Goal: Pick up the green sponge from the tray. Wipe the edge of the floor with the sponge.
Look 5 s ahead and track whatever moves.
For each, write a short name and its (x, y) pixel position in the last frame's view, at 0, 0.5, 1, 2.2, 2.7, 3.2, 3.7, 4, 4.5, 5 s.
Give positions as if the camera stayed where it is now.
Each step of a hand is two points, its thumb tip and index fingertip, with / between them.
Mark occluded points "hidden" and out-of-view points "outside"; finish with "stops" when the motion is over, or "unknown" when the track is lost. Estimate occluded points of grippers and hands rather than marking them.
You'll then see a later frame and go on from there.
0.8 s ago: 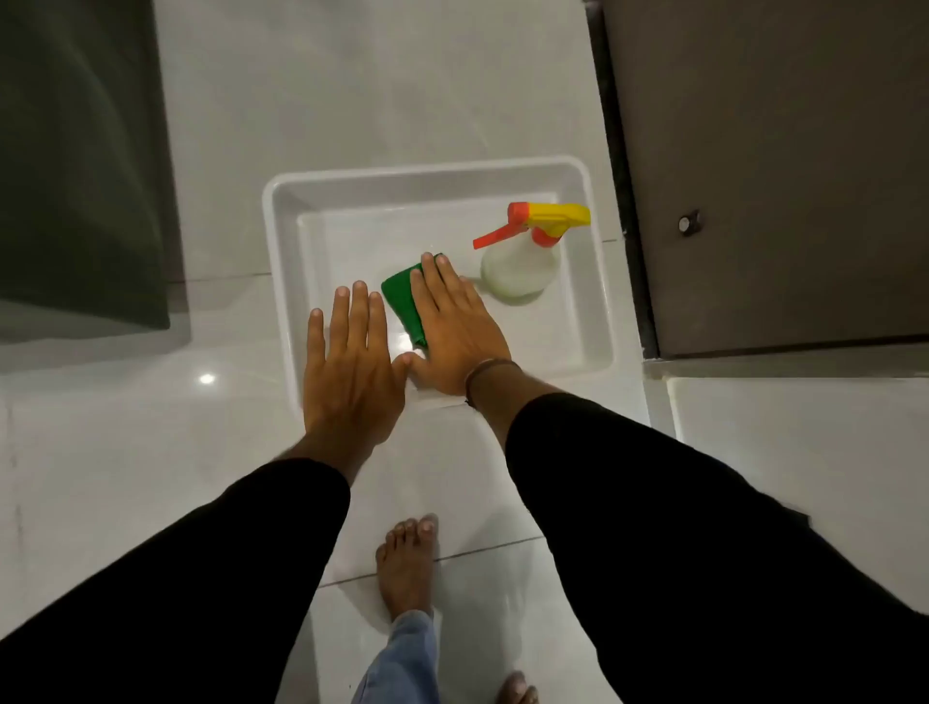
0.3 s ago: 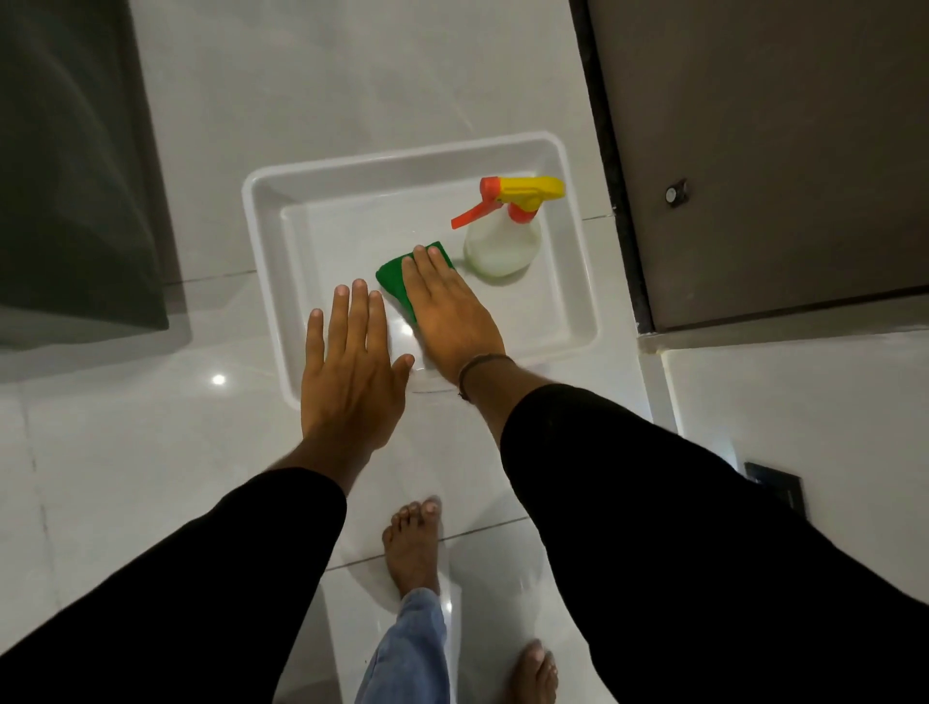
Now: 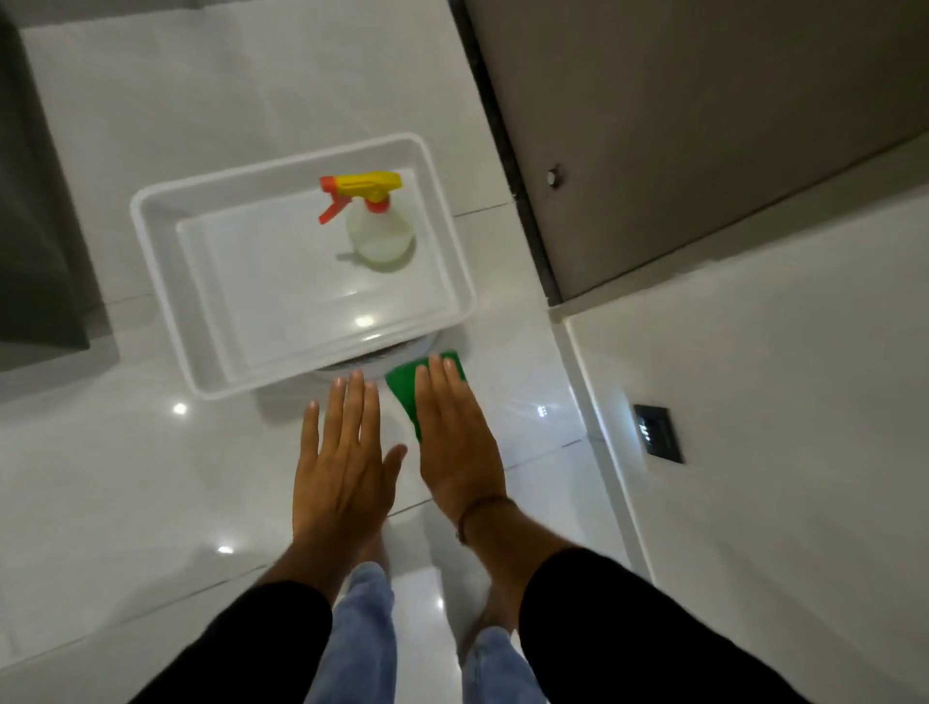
green sponge: (424, 389) (535, 463) (536, 382) (574, 457) (555, 400) (594, 516) (578, 469) (552, 392) (569, 439) (546, 372)
left hand: (396, 436)/(359, 384) (508, 475)/(480, 433) (510, 411)/(495, 379) (498, 412)/(490, 380) stops
right hand: (420, 431)/(427, 369) (537, 486)/(538, 444) (543, 400)/(540, 369) (568, 473)/(579, 445) (556, 414)/(559, 386) (590, 529)/(601, 498) (567, 474)/(580, 447) (553, 406)/(556, 378) (563, 443)/(570, 417) (550, 388)/(552, 359)

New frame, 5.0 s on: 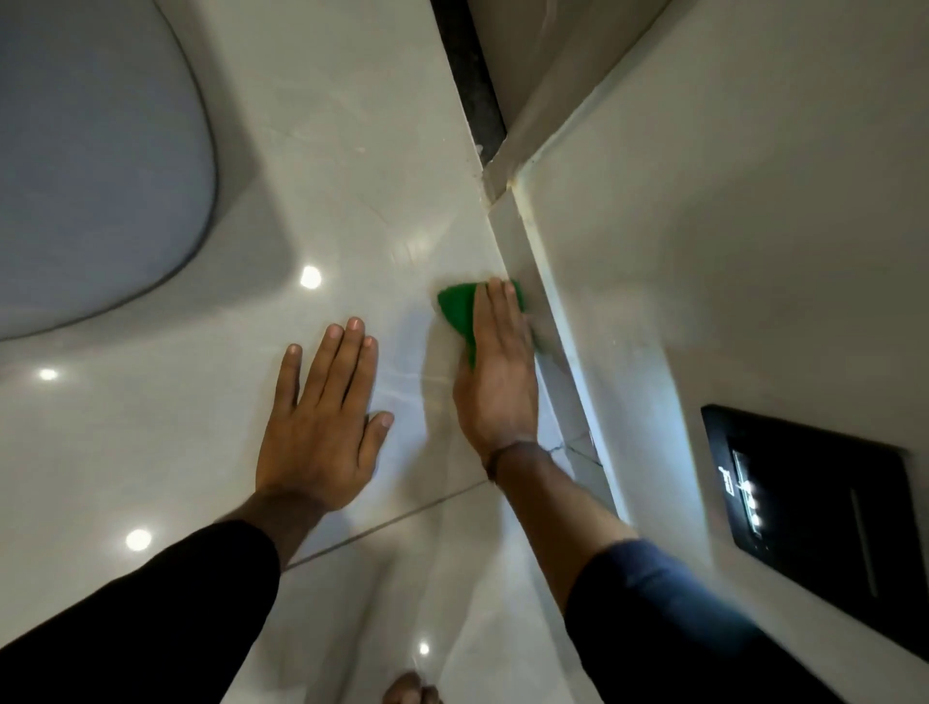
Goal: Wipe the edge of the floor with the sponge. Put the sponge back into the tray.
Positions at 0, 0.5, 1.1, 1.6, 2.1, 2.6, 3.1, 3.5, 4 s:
green sponge: (482, 316) (478, 314) (491, 347) (478, 306) (553, 531) (540, 545) hidden hidden hidden
left hand: (380, 406)/(357, 337) (379, 407)/(358, 336) (378, 408)/(358, 337) (378, 409)/(358, 338) (378, 407)/(359, 338) (278, 521)/(237, 423) unknown
right hand: (490, 349)/(495, 286) (490, 357)/(493, 293) (507, 402)/(503, 332) (481, 339)/(486, 278) (538, 547)/(557, 500) (543, 582)/(550, 511) unknown

